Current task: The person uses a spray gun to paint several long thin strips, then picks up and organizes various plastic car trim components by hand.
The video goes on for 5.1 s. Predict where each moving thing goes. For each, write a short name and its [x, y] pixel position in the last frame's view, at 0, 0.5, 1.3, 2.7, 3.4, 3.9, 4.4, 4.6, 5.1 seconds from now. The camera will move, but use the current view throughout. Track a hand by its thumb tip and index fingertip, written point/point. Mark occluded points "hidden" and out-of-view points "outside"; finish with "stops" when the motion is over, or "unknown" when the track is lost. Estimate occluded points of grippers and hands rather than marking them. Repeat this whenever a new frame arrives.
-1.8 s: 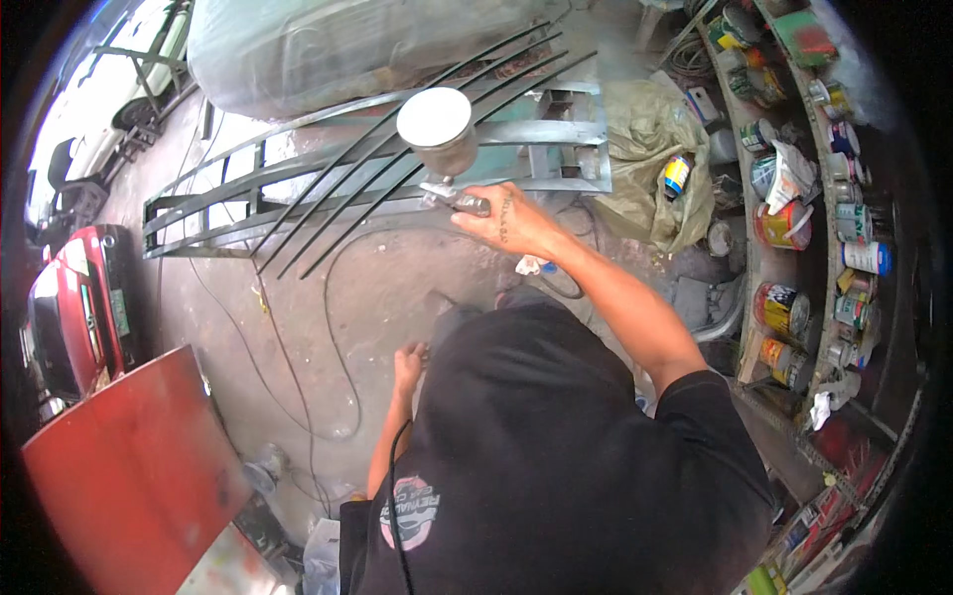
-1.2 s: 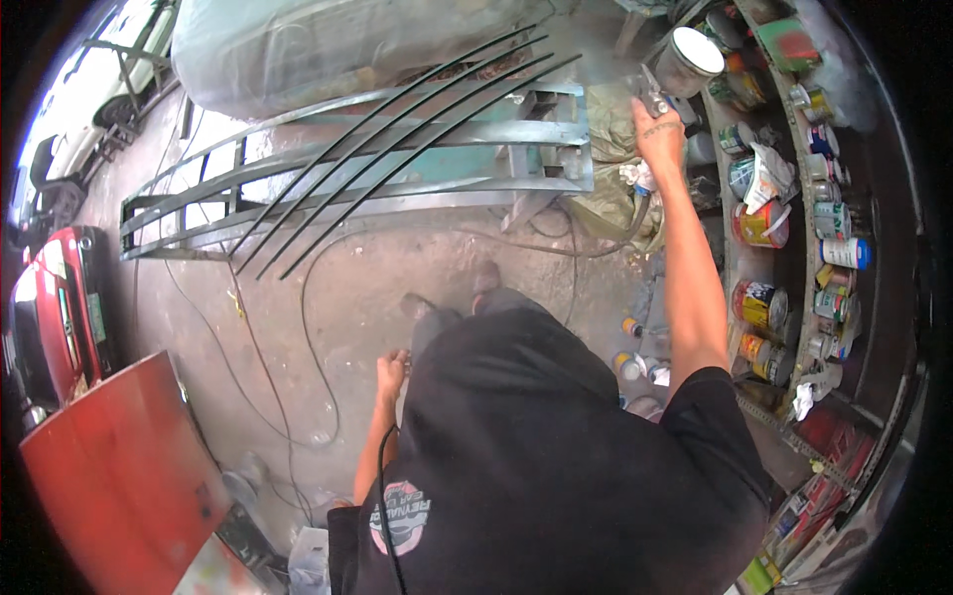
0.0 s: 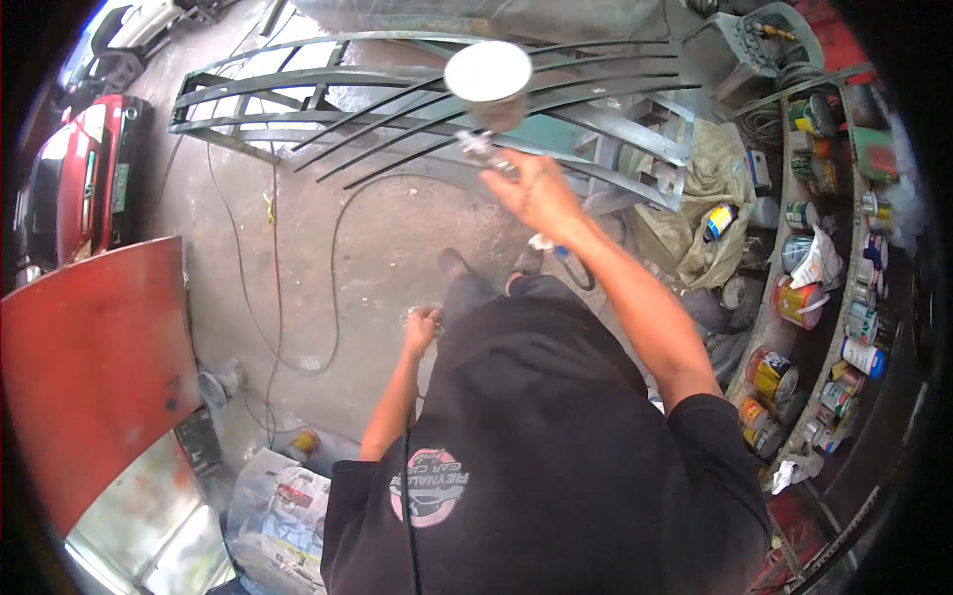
metal spray gun with white-lidded cup: [488, 107] [681, 104] [312, 168] [242, 140] [307, 77] [285, 94] outside outside [752, 31]
left hand: [436, 311]/[440, 313] [430, 299]/[432, 304] [384, 310]/[388, 312] [388, 320]/[392, 325] [383, 312]/[388, 315] [380, 315]/[385, 320] [399, 294]/[403, 297] [415, 289]/[417, 293] [425, 297]/[428, 300]
right hand: [488, 177]/[499, 158] [642, 139]/[652, 142] [324, 230]/[339, 204] [252, 180]/[287, 169] [311, 121]/[345, 121] [289, 133]/[322, 127] [544, 34]/[570, 55] [623, 29]/[642, 52] [718, 47]/[733, 70]

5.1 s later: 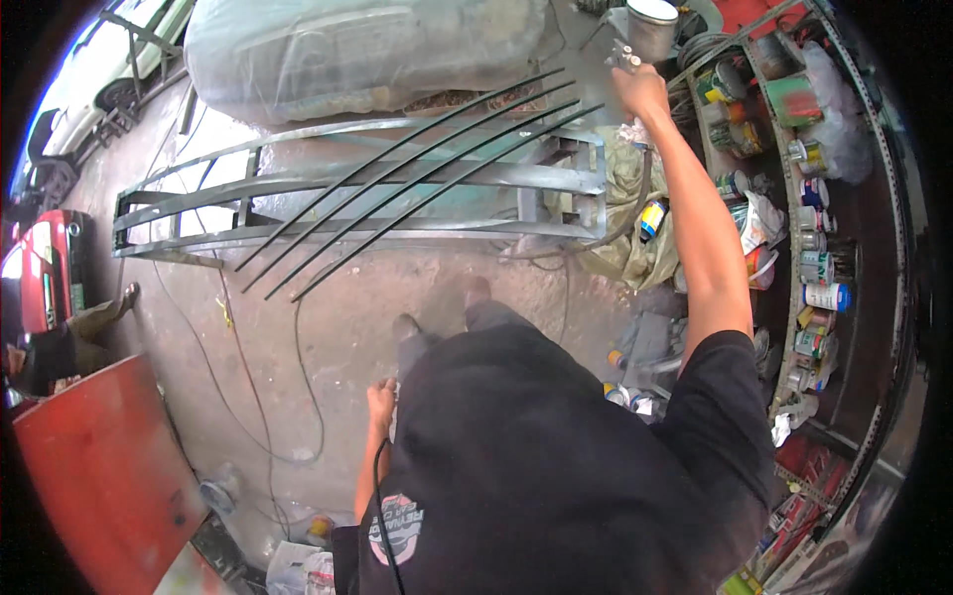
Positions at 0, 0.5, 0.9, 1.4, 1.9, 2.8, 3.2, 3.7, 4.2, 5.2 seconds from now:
metal spray gun with white-lidded cup: [643, 37] [512, 102] [624, 86] [592, 129] [681, 158] [602, 348] [568, 353] [469, 367] [446, 370] [372, 340]
left hand: [392, 380]/[396, 381] [392, 362]/[394, 363] [392, 365]/[396, 366] [396, 365]/[398, 369] [399, 373]/[400, 376] [342, 381]/[343, 383] [377, 379]/[376, 375] [390, 411]/[388, 411] [388, 417]/[390, 417] [350, 386]/[350, 385]
right hand: [611, 67]/[630, 84] [508, 158]/[525, 170] [591, 134]/[602, 145] [577, 176]/[590, 198] [646, 185]/[643, 196] [563, 376]/[571, 385] [534, 386]/[542, 384] [475, 410]/[472, 387] [460, 411]/[457, 386] [391, 387]/[393, 362]

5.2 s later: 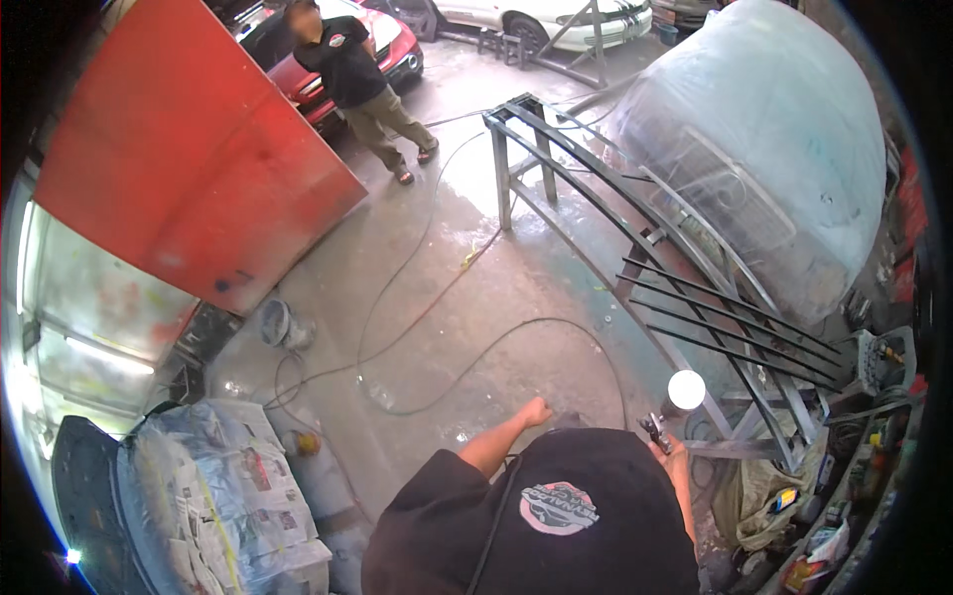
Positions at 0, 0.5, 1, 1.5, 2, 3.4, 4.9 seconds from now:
metal spray gun with white-lidded cup: [675, 405] [671, 398] [662, 399] [672, 398] [677, 406] [783, 432] [843, 433]
left hand: [555, 414]/[550, 413] [557, 415]/[552, 416] [559, 421]/[557, 421] [559, 418]/[556, 419] [556, 431]/[553, 435] [567, 409]/[562, 409] [688, 435]/[679, 436]
right hand: [652, 445]/[661, 432] [646, 440]/[658, 430] [642, 441]/[658, 430] [646, 440]/[660, 431] [651, 447]/[659, 442] [752, 454]/[754, 457] [825, 448]/[822, 447]

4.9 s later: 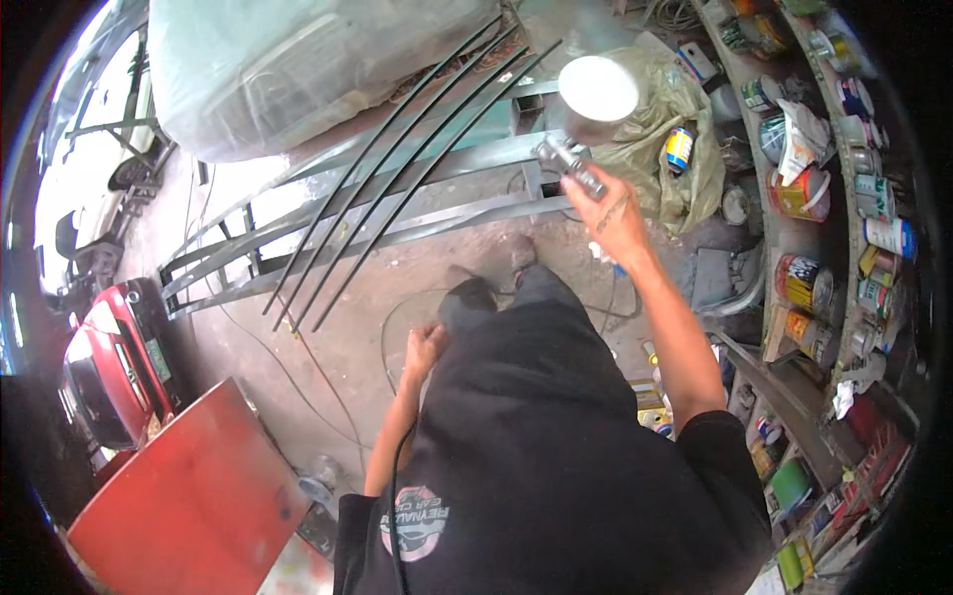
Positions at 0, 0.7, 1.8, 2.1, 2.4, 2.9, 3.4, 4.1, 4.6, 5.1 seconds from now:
metal spray gun with white-lidded cup: [585, 119] [593, 113] [650, 23] [531, 69] [571, 19] [510, 41] outside outside [394, 66] [322, 123]
left hand: [439, 325]/[442, 325] [437, 336]/[440, 335] [437, 331]/[441, 331] [440, 332]/[445, 331] [441, 328]/[447, 330] [437, 333]/[443, 334] [436, 338]/[442, 338] [440, 347]/[444, 344] [423, 354]/[426, 351] [402, 363]/[407, 360]
right hand: [566, 187]/[575, 172] [575, 178]/[587, 168] [621, 72]/[630, 72] [536, 135]/[548, 130] [562, 85]/[576, 83] [516, 101]/[533, 102] [566, 33]/[586, 41] [533, 17]/[560, 30] [408, 131]/[440, 127] [341, 184]/[374, 179]

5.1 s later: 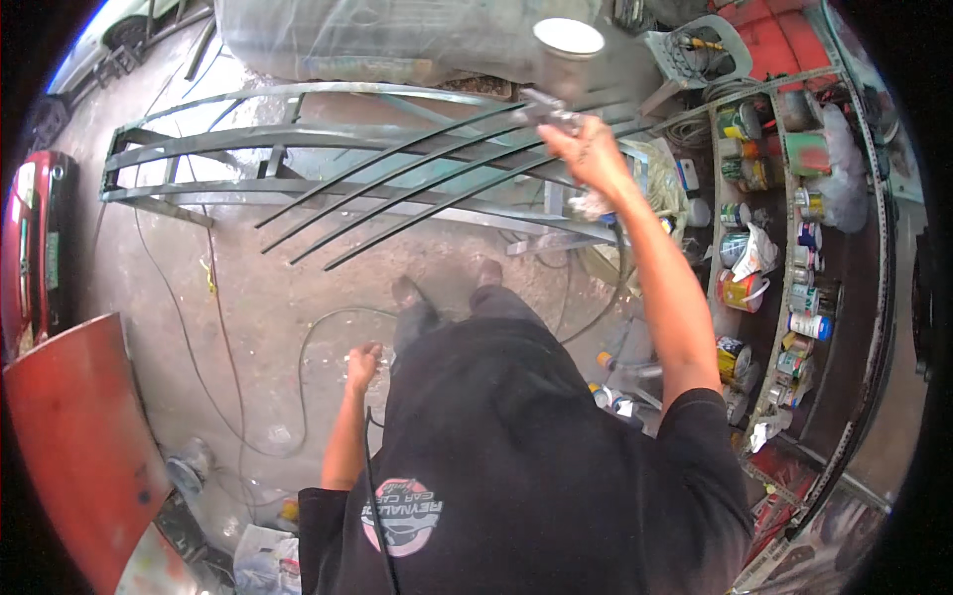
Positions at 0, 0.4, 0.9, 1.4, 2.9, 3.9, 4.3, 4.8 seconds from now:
metal spray gun with white-lidded cup: [563, 74] [602, 76] [333, 150] [582, 78] [634, 113] [242, 227] [554, 119] [673, 137]
left hand: [378, 347]/[378, 346] [377, 354]/[378, 355] [365, 353]/[366, 353] [369, 354]/[371, 354] [386, 350]/[386, 352] [363, 380]/[364, 380] [374, 360]/[374, 357] [399, 353]/[396, 353]
right hand: [541, 129]/[557, 144] [570, 126]/[586, 147] [351, 219]/[368, 212] [545, 130]/[565, 148] [601, 155]/[614, 172] [281, 290]/[293, 268] [530, 178]/[539, 177] [642, 173]/[647, 192]

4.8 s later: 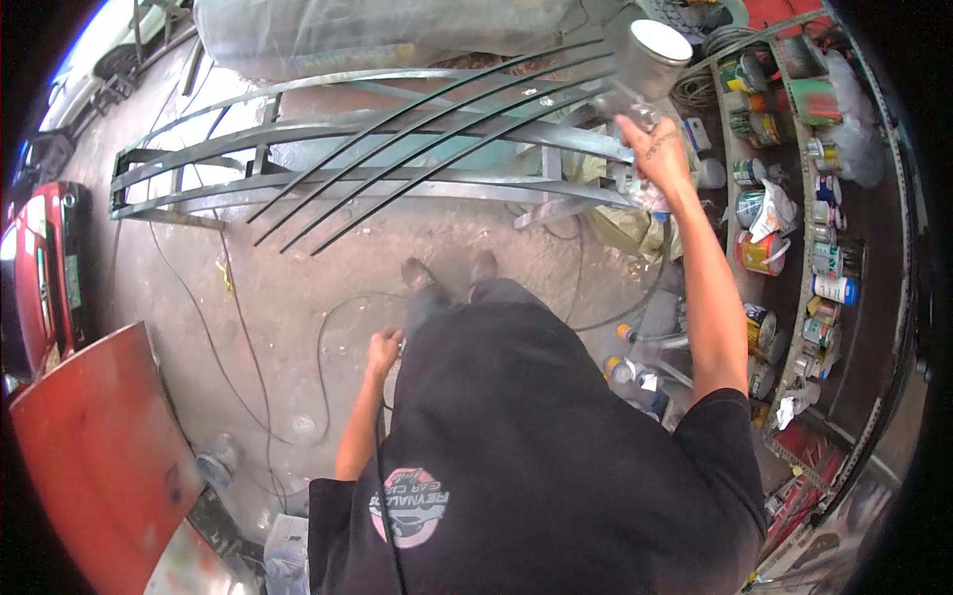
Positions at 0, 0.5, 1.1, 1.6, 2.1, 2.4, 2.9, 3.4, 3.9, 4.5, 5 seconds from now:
metal spray gun with white-lidded cup: [645, 74] [566, 80] [684, 72] [427, 138] [250, 257] [384, 194] [532, 136] [267, 261] [546, 128] [646, 119] [717, 108]
left hand: [400, 332]/[398, 332] [415, 334]/[415, 335] [408, 348]/[410, 346] [385, 355]/[388, 355] [369, 371]/[372, 371] [375, 360]/[377, 359] [380, 357]/[383, 358] [376, 362]/[378, 361] [372, 351]/[376, 353] [409, 331]/[408, 331] [417, 326]/[415, 326]
right hand: [615, 118]/[627, 138] [559, 138]/[567, 144] [651, 103]/[662, 126] [428, 211]/[443, 197] [285, 319]/[293, 295] [391, 266]/[400, 244] [502, 205]/[524, 203] [295, 327]/[309, 299] [524, 194]/[535, 186] [628, 166]/[630, 159] [688, 134]/[686, 140]

